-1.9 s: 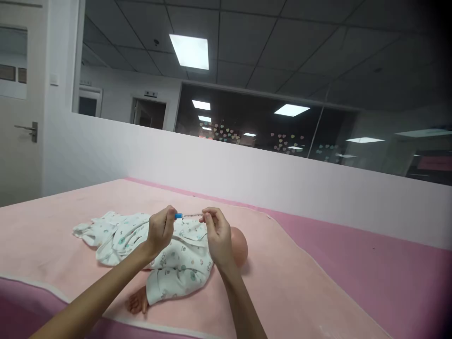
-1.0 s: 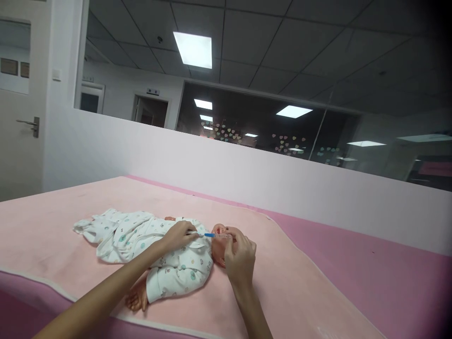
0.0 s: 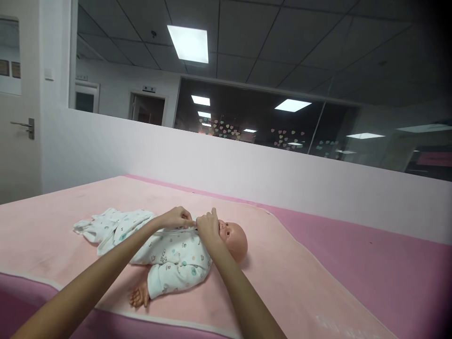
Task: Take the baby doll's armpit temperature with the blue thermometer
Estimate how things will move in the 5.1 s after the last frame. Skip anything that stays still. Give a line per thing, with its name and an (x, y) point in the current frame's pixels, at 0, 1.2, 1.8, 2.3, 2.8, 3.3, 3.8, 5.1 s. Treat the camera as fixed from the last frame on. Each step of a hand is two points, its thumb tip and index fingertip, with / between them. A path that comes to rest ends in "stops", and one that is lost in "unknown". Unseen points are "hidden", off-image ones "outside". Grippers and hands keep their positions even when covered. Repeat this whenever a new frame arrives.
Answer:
right hand: (203, 224)/(201, 230) (238, 221)/(231, 226) (237, 221)/(228, 225) (239, 221)/(232, 219) (236, 222)/(231, 219) (236, 223)/(230, 225) (236, 223)/(228, 223) (235, 223)/(230, 220)

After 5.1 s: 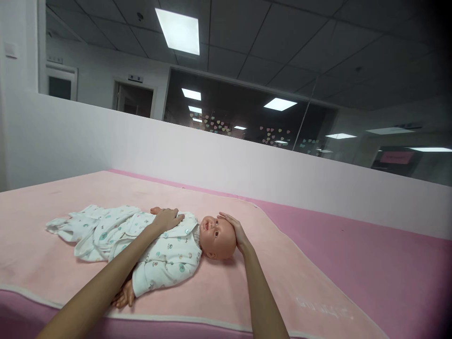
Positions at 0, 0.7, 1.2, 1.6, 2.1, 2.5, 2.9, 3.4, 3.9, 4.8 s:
left hand: (183, 215)/(177, 218) (183, 215)/(176, 219) (183, 215)/(176, 218) (182, 215)/(177, 219) (183, 215)/(177, 218) (183, 215)/(177, 218) (183, 215)/(177, 219) (183, 215)/(177, 219) (183, 216)/(178, 218) (183, 236)/(190, 227)

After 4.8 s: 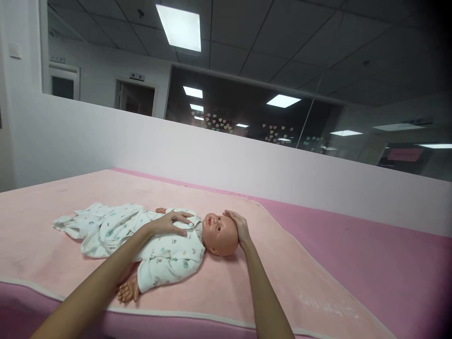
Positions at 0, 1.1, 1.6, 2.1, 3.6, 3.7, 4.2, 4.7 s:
blue-tipped thermometer: hidden (200, 204) (185, 213) (183, 212) (239, 277) stops
left hand: (187, 235)/(193, 226) (182, 209)/(184, 213) (171, 210)/(175, 205) (168, 211)/(168, 207) (189, 225)/(191, 222) (189, 224)/(191, 221) (186, 220)/(192, 217) (186, 221)/(193, 220)
right hand: (233, 211)/(228, 212) (210, 204)/(211, 218) (195, 213)/(194, 218) (200, 217)/(196, 213) unknown

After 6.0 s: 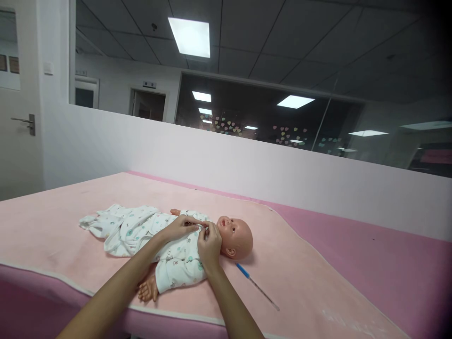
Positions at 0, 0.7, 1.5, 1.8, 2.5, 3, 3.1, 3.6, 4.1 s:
left hand: (201, 228)/(208, 225) (199, 223)/(205, 220) (201, 226)/(204, 222) (201, 225)/(203, 222) (203, 231)/(201, 227) (203, 230)/(201, 224) (201, 230)/(201, 223) (184, 229)/(187, 226) (186, 230)/(187, 230)
right hand: (205, 228)/(200, 225) (206, 227)/(200, 224) (203, 228)/(198, 223) (203, 228)/(200, 222) (207, 228)/(205, 218) (207, 226)/(204, 220) (207, 228)/(200, 225) (193, 226)/(192, 227) (194, 225)/(192, 228)

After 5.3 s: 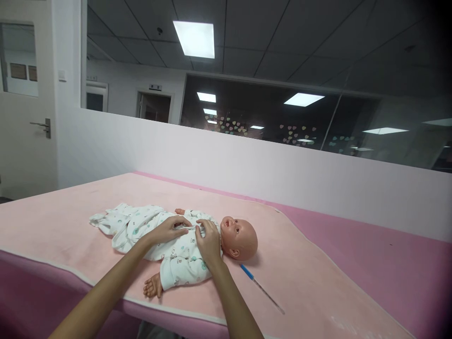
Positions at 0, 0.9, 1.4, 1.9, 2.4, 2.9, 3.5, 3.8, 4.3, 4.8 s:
left hand: (190, 230)/(194, 229) (188, 229)/(191, 228) (188, 230)/(192, 228) (188, 231)/(188, 232) (190, 228)/(188, 232) (183, 225)/(185, 228) (172, 236)/(177, 228) (173, 234)/(177, 230) (173, 232)/(176, 229) (172, 234)/(174, 232)
right hand: (200, 227)/(196, 223) (199, 225)/(197, 225) (198, 225)/(195, 226) (200, 225)/(197, 226) (192, 230)/(192, 228) (194, 228)/(195, 232) (178, 228)/(179, 230) (180, 227)/(181, 231) (182, 225)/(185, 230) (181, 226)/(184, 230)

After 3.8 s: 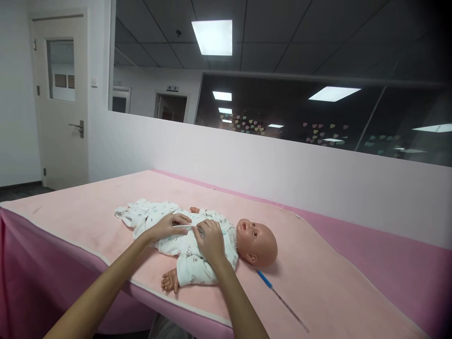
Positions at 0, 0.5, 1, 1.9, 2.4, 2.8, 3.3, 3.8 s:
left hand: (189, 233)/(192, 229) (189, 231)/(192, 229) (188, 233)/(189, 231) (187, 227)/(189, 229) (188, 226)/(190, 230) (188, 229)/(192, 227) (188, 225)/(189, 227) (194, 221)/(186, 224)
right hand: (196, 226)/(196, 230) (197, 225)/(200, 230) (197, 225)/(200, 230) (191, 230)/(196, 226) (192, 230)/(196, 228) (203, 224)/(202, 227) (224, 253)/(223, 244) (281, 285)/(284, 281)

